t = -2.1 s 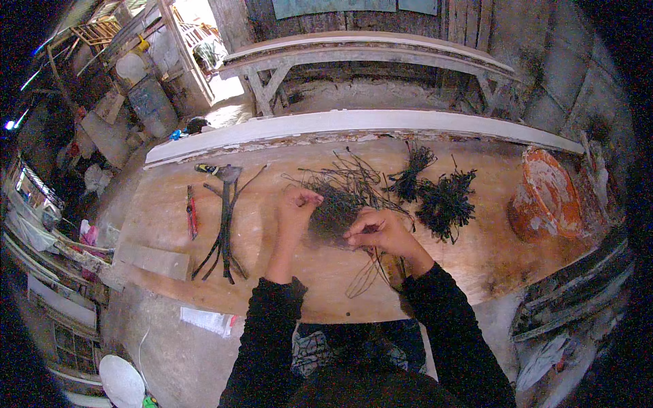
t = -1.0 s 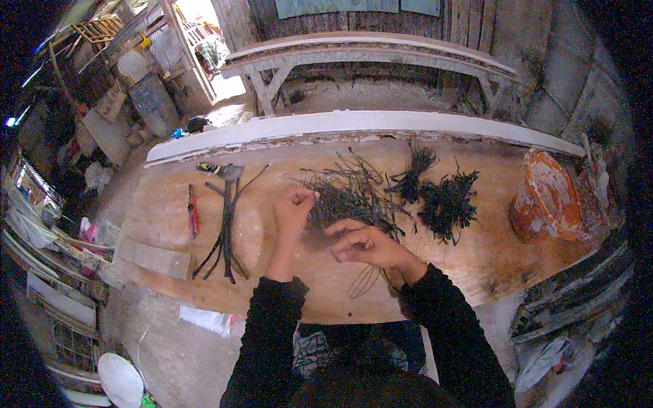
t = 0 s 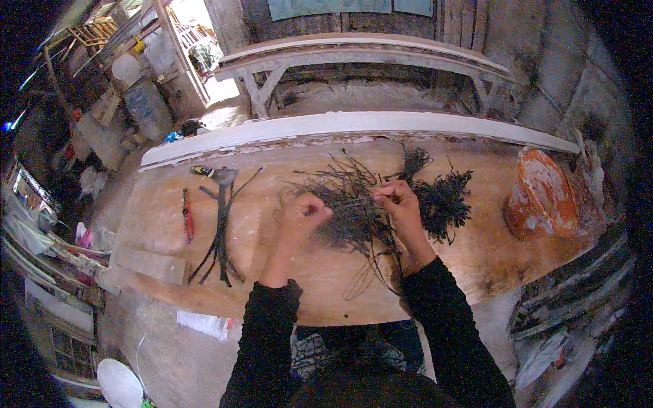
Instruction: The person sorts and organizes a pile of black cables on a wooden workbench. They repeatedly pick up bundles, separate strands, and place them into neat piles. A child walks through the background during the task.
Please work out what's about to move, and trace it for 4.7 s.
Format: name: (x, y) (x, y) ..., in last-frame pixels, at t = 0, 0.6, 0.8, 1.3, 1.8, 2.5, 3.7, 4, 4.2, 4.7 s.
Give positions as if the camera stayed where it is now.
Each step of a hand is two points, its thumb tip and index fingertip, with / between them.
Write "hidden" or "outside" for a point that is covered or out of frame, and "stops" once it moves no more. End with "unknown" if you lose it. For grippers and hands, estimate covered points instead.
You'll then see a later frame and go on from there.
black cable with split strands: (362, 202) (344, 229) (372, 223) (360, 205) (345, 234) (367, 200) (384, 222) (382, 221) (378, 217) (362, 219)
left hand: (328, 216)/(322, 215) (329, 216)/(326, 214) (358, 256)/(356, 252) (319, 204)/(314, 207) (323, 207)/(322, 205) (328, 210)/(324, 212) (381, 254)/(379, 256) (381, 258)/(377, 257) (362, 232)/(359, 230) (301, 189)/(302, 195)
right hand: (374, 200)/(375, 196) (346, 237)/(346, 233) (376, 202)/(371, 191) (366, 209)/(366, 205) (351, 240)/(350, 235) (376, 197)/(376, 197) (382, 189)/(388, 186) (378, 191)/(384, 177) (382, 189)/(385, 181) (353, 220)/(359, 214)

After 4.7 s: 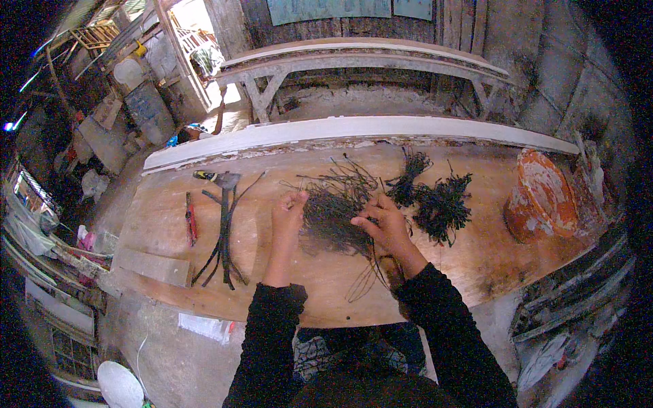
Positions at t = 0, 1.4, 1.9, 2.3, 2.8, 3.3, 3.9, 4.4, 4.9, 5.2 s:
black cable with split strands: (365, 222) (366, 213) (356, 222) (352, 222) (382, 231) (397, 212) (356, 212) (358, 216) stops
left hand: (305, 193)/(305, 199) (322, 205)/(319, 186) (338, 219)/(340, 208) (303, 199)/(302, 196) (272, 193)/(272, 188) (272, 194)/(274, 190) (348, 215)/(348, 214) (352, 222)/(353, 220) stops
right hand: (356, 223)/(362, 218) (366, 214)/(368, 200) (357, 222)/(355, 208) (360, 224)/(351, 218) (372, 221)/(376, 227) (420, 189)/(409, 182) (365, 209)/(364, 207) stops

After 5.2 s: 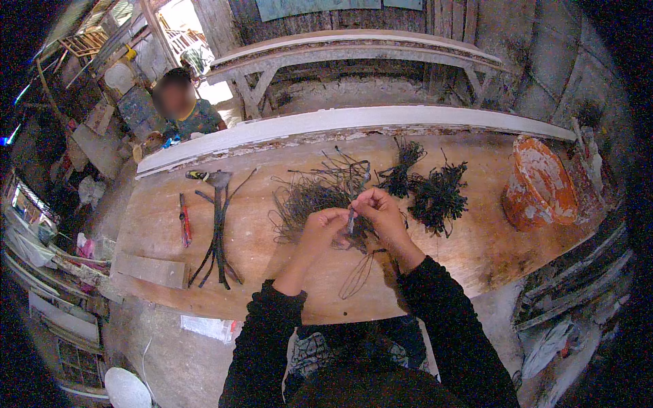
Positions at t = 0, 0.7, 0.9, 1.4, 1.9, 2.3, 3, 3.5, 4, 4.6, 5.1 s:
black cable with split strands: (352, 211) (352, 208) (352, 207) (358, 205) (373, 204) (377, 208) (347, 207) (342, 210) (338, 210) (339, 207) (348, 203)
left hand: (347, 216)/(352, 213) (345, 212)/(350, 216) (346, 213)/(350, 217) (353, 227)/(351, 231) (356, 237)/(354, 240) (360, 245)/(358, 247) (334, 209)/(338, 208) (337, 209)/(340, 209) (328, 203)/(326, 205) (336, 210)/(335, 211) (340, 211)/(337, 197)
right hand: (355, 204)/(359, 204) (352, 208)/(358, 208) (353, 208)/(358, 208) (363, 194)/(360, 183) (390, 184)/(388, 164) (385, 187)/(385, 180) (358, 210)/(358, 198) (349, 226)/(340, 220) (346, 216)/(345, 216) (351, 221)/(347, 218) (352, 216)/(351, 212)

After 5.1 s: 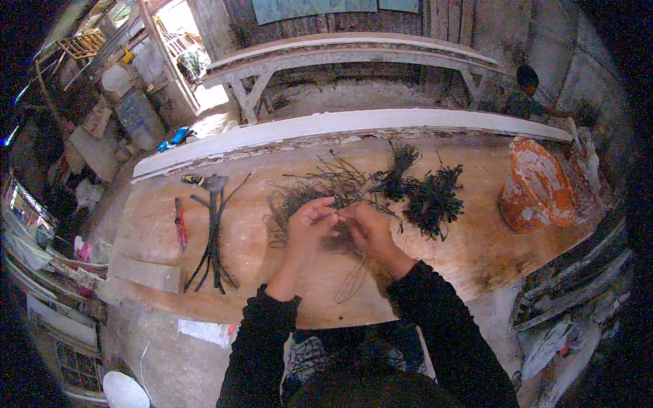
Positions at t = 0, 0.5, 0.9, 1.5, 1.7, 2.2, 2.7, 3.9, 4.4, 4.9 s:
black cable with split strands: (342, 207) (341, 216) (336, 213) (339, 214) (340, 214) (340, 217) (338, 220) (338, 214) stops
left hand: (334, 215)/(330, 201) (335, 218)/(326, 206) (333, 217)/(317, 200) (335, 218)/(327, 212) (336, 216)/(330, 212) (334, 217)/(334, 214) (331, 220)/(330, 219) (333, 217)/(331, 210) stops

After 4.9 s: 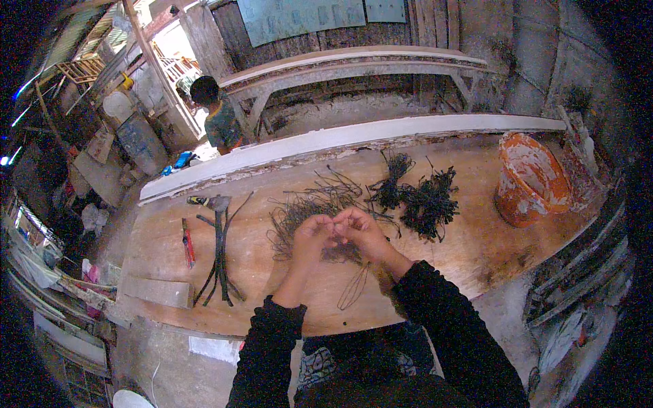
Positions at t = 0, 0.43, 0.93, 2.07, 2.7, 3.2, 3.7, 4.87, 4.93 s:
black cable with split strands: (334, 223) (330, 230) (346, 218) (349, 229) (360, 234) (360, 230) (356, 249) (345, 257) (345, 257)
left hand: (330, 224)/(330, 222) (318, 221)/(316, 221) (347, 237)/(336, 213) (315, 229)/(309, 227) (341, 251)/(334, 238) (310, 225)/(306, 226) (318, 229)/(317, 229) (310, 227)/(306, 228) (310, 229)/(307, 230)
right hand: (337, 228)/(336, 224) (333, 234)/(339, 225) (342, 220)/(349, 221) (368, 232)/(361, 227) (364, 228)/(365, 211) (360, 234)/(361, 227) (358, 253)/(360, 251) (357, 265)/(348, 265) (357, 267)/(349, 265)

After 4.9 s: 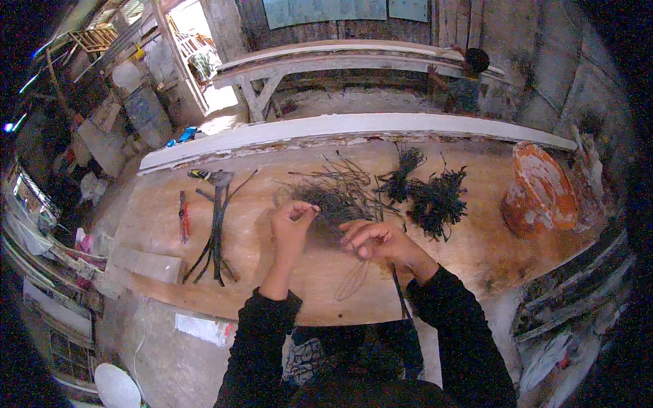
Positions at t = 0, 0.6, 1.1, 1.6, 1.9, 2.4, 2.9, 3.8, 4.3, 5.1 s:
black cable with split strands: (349, 243) (372, 214) (344, 243) (375, 216) (373, 216) (343, 245) (383, 221) (350, 249) (379, 224) (349, 244)
left hand: (315, 209)/(311, 210) (350, 247)/(344, 243) (311, 206)/(309, 207) (344, 240)/(345, 236) (354, 252)/(351, 245) (312, 204)/(309, 204) (354, 239)/(352, 234) (316, 204)/(311, 206) (367, 261)/(366, 256) (313, 207)/(313, 202)
right hand: (362, 254)/(352, 251) (383, 204)/(382, 194) (357, 257)/(349, 253) (379, 205)/(381, 199) (381, 202)/(379, 188) (355, 261)/(343, 257) (382, 201)/(390, 203) (358, 262)/(351, 258) (374, 204)/(384, 205) (357, 256)/(352, 251)

